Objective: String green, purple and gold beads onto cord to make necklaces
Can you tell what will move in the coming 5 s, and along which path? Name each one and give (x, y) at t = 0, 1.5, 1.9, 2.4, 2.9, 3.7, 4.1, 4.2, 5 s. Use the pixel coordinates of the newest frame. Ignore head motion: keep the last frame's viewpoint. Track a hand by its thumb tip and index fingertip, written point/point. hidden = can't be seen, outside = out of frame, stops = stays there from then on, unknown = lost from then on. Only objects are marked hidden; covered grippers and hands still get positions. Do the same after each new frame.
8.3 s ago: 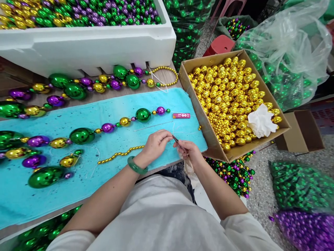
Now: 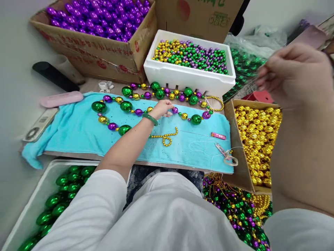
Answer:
green, purple and gold bead necklace: (126, 107) (128, 107) (131, 106) (133, 106) (134, 106) (140, 108) (141, 107) (140, 107) (148, 110)
thin white thread: (232, 132) (242, 87) (236, 110) (209, 103) (204, 106) (217, 103) (227, 101) (227, 102) (205, 149)
left hand: (175, 107)/(174, 107) (205, 114)/(205, 116) (207, 107)/(206, 110) (211, 103)/(209, 105) (216, 108)/(208, 109) (219, 111)/(216, 112) (220, 119)/(218, 117) (218, 119)/(217, 117) (210, 114)/(212, 109)
right hand: (263, 60)/(277, 62) (269, 66)/(280, 69) (240, 84)/(247, 87) (214, 101)/(216, 98) (210, 104)/(211, 103) (225, 93)/(227, 98) (246, 86)/(245, 92) (242, 90)/(241, 96) (229, 157)/(226, 153)

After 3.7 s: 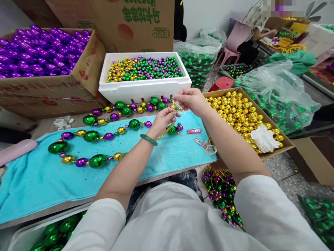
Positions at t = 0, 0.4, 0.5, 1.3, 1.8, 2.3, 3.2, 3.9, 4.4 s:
green, purple and gold bead necklace: (92, 137) (95, 135) (95, 136) (105, 135) (103, 135) (106, 135) (110, 135) (110, 135) (105, 135)
small scissors: (206, 146) (206, 146) (206, 146) (200, 144) (221, 160) (190, 143) (178, 139) (177, 139) (177, 133)
thin white thread: (176, 105) (185, 100) (185, 101) (183, 149) (191, 144) (177, 146) (199, 143) (199, 144) (199, 137)
left hand: (177, 112)/(176, 114) (181, 118)/(181, 116) (180, 119)/(180, 117) (173, 117)/(174, 112) (173, 117)/(173, 111) (177, 120)/(175, 112) (180, 126)/(179, 118) (179, 126)/(179, 117) (176, 122)/(175, 113)
right hand: (172, 96)/(176, 100) (186, 85)/(188, 91) (187, 89)/(189, 94) (208, 147)/(205, 144) (219, 155)/(217, 154) (192, 147)/(189, 140) (181, 125)/(178, 135) (183, 126)/(180, 136) (180, 132)/(177, 130)

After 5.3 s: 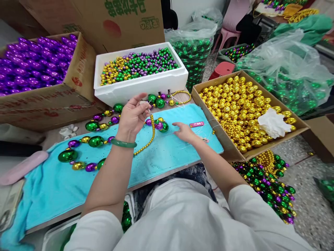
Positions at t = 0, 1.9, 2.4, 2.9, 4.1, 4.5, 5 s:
green, purple and gold bead necklace: (96, 142) hidden hidden hidden (93, 135) stops

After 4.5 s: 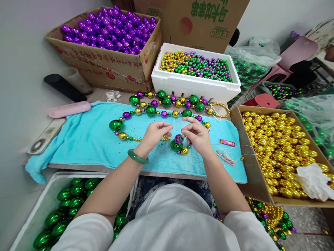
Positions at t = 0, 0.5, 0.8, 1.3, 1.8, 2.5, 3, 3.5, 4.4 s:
left hand: (175, 128)/(172, 129) (176, 128)/(173, 131) (179, 133)/(177, 135) (172, 135)/(176, 137) (174, 133)/(177, 132) (174, 130)/(172, 133) (171, 138)/(174, 137) (175, 137)/(177, 135) (176, 134)/(170, 137)
right hand: (181, 131)/(182, 132) (181, 133)/(181, 136) (177, 133)/(178, 135) (181, 134)/(178, 135) (176, 132)/(178, 133) (176, 136)/(174, 135) (180, 137)/(178, 138) (177, 137)/(179, 137) (174, 137)/(173, 138)

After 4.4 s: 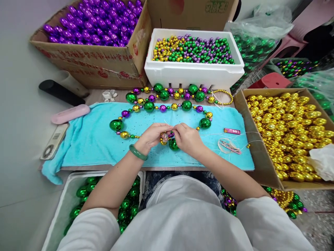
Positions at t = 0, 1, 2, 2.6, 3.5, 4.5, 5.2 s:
left hand: (175, 128)/(170, 131) (171, 130)/(174, 132) (170, 126)/(168, 128) (170, 126)/(169, 126) (162, 116)/(161, 120) (162, 128)/(159, 133) (172, 134)/(168, 138)
right hand: (174, 131)/(173, 132) (172, 133)/(171, 131) (170, 132)/(169, 127) (167, 130)/(171, 129) (176, 123)/(180, 125) (167, 126)/(174, 124) (175, 130)/(182, 128)

